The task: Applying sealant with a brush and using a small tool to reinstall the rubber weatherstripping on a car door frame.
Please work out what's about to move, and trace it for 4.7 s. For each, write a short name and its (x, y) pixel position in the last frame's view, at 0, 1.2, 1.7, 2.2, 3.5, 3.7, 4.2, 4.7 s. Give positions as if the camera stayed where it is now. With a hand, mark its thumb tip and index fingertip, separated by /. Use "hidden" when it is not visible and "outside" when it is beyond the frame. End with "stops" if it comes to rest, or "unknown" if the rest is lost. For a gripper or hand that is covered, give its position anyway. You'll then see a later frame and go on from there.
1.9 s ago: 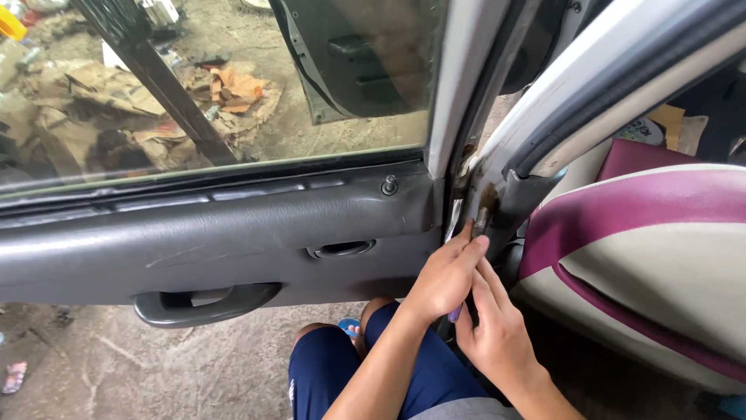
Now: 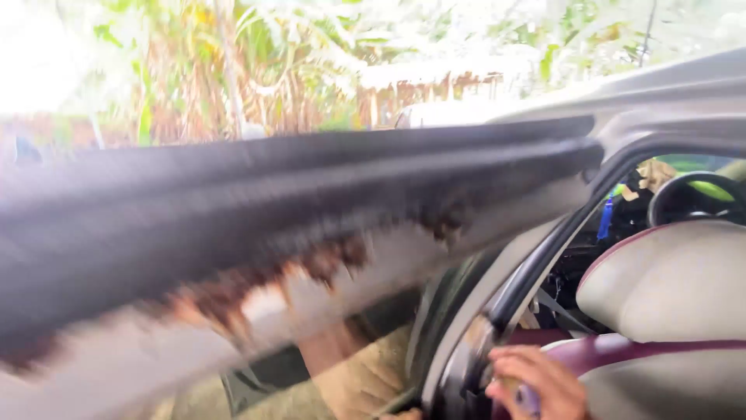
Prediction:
paintbrush with purple-tipped wooden handle: (504, 376) (518, 193) (614, 186) hidden (519, 43) (534, 92) (613, 41) (612, 83)
right hand: (493, 376)/(498, 369) (517, 202)/(509, 186) (611, 199)/(620, 184) unknown

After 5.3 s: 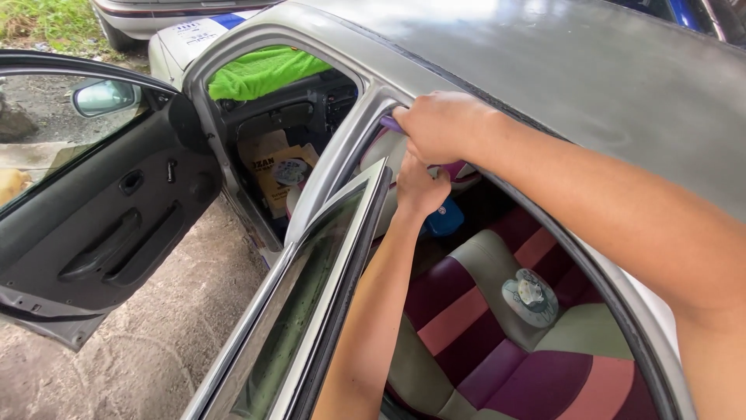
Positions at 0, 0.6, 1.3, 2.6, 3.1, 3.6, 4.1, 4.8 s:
paintbrush with purple-tipped wooden handle: (415, 138) (398, 86) (378, 88) (391, 108) (394, 72) (390, 82) (397, 57) (381, 97)
left hand: (437, 172)/(432, 143) (427, 169)/(433, 138) (434, 176)/(431, 124) (429, 178)/(432, 135) (431, 179)/(434, 138) (430, 172)/(428, 128) (401, 159)/(401, 107) (401, 162)/(405, 121)
right hand: (411, 134)/(417, 127) (387, 94)/(392, 80) (360, 88)/(359, 67) (391, 111)/(384, 112) (395, 102)/(395, 98) (387, 100)/(394, 99) (389, 75)/(393, 75) (379, 104)/(382, 104)

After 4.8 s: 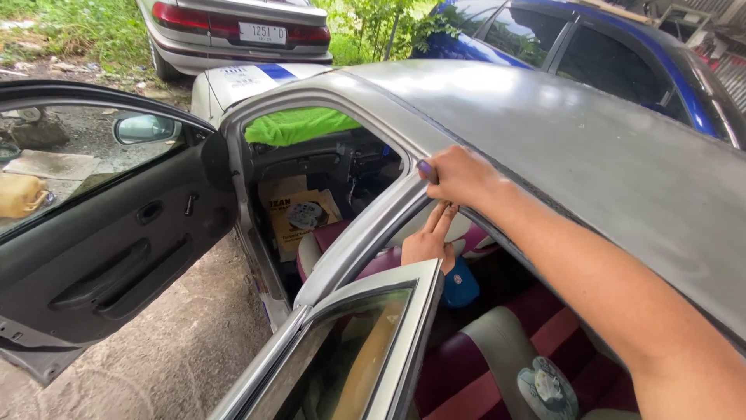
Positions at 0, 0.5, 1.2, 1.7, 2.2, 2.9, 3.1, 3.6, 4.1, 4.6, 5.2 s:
paintbrush with purple-tipped wooden handle: (436, 182) (429, 155) (433, 166) (440, 166) (455, 200) (438, 191) (444, 196) (430, 172) (440, 164) (433, 181) (436, 177)
right hand: (433, 189)/(435, 188) (426, 178)/(433, 175) (417, 181)/(432, 178) (433, 184)/(447, 185) (447, 213)/(463, 202) (415, 189)/(434, 184) (433, 200)/(449, 197) (415, 180)/(430, 180) (417, 188)/(439, 176) (425, 204)/(434, 186) (434, 192)/(440, 187)

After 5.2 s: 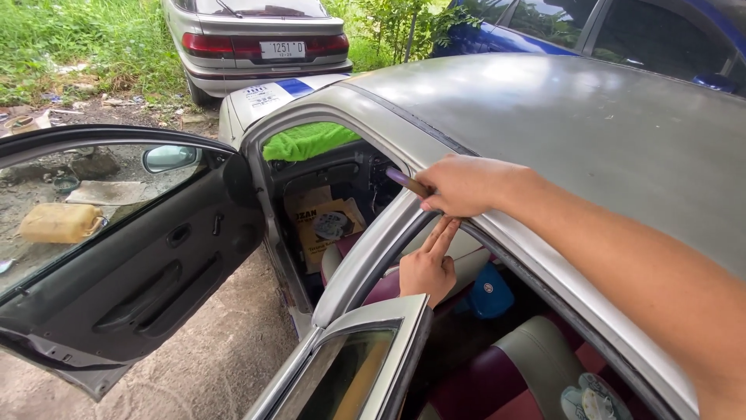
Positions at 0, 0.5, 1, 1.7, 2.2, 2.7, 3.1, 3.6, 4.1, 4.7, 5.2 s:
paintbrush with purple-tipped wooden handle: (424, 192) (425, 200) (422, 197) (434, 208) (429, 204) (425, 196) (427, 192) (427, 160) (426, 158) (426, 165) (424, 172)
left hand: (442, 260)/(459, 221) (440, 262)/(458, 223) (440, 263)/(460, 223) (438, 261)/(457, 224) (437, 261)/(458, 222) (437, 262)/(456, 224) (437, 262)/(461, 222) (454, 256)/(454, 208) (450, 292)/(450, 285) (480, 227)/(461, 217) (458, 212)/(453, 220)
right hand: (422, 210)/(430, 202) (424, 217)/(436, 209) (419, 212)/(427, 205) (424, 219)/(444, 219) (430, 218)/(441, 211) (428, 210)/(442, 210) (420, 200)/(430, 197) (420, 165)/(438, 171) (417, 164)/(430, 173) (415, 177)/(431, 175) (417, 184)/(432, 182)

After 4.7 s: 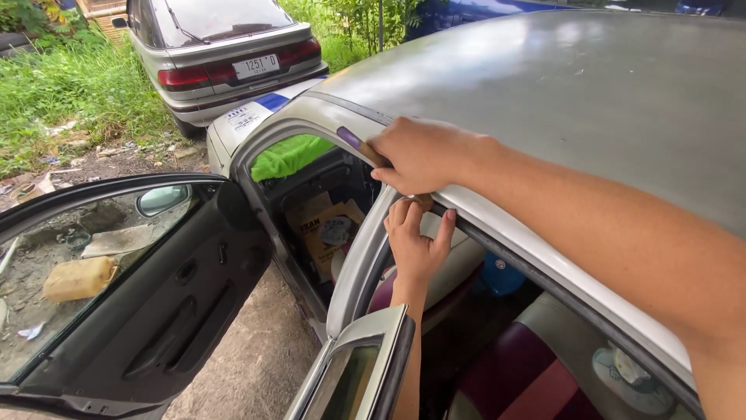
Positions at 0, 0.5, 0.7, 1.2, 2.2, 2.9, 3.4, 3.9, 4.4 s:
paintbrush with purple-tipped wooden handle: (384, 165) (384, 171) (385, 165) (385, 165) (437, 217) (425, 210) (429, 197) (441, 200) (443, 187)
left hand: (454, 213)/(435, 207) (430, 203)/(426, 212) (428, 208)/(428, 210) (449, 223)/(445, 217) (468, 276)/(473, 239) (468, 275)/(473, 235) (468, 269)/(473, 236) (474, 253)/(475, 266) (455, 212)/(466, 248)
right hand: (375, 178)/(392, 173) (379, 185)/(395, 179) (379, 180)/(396, 175) (375, 179)/(392, 177) (428, 229)/(450, 222) (417, 230)/(441, 220) (424, 223)/(446, 214) (434, 221)/(453, 212) (431, 203)/(441, 179)

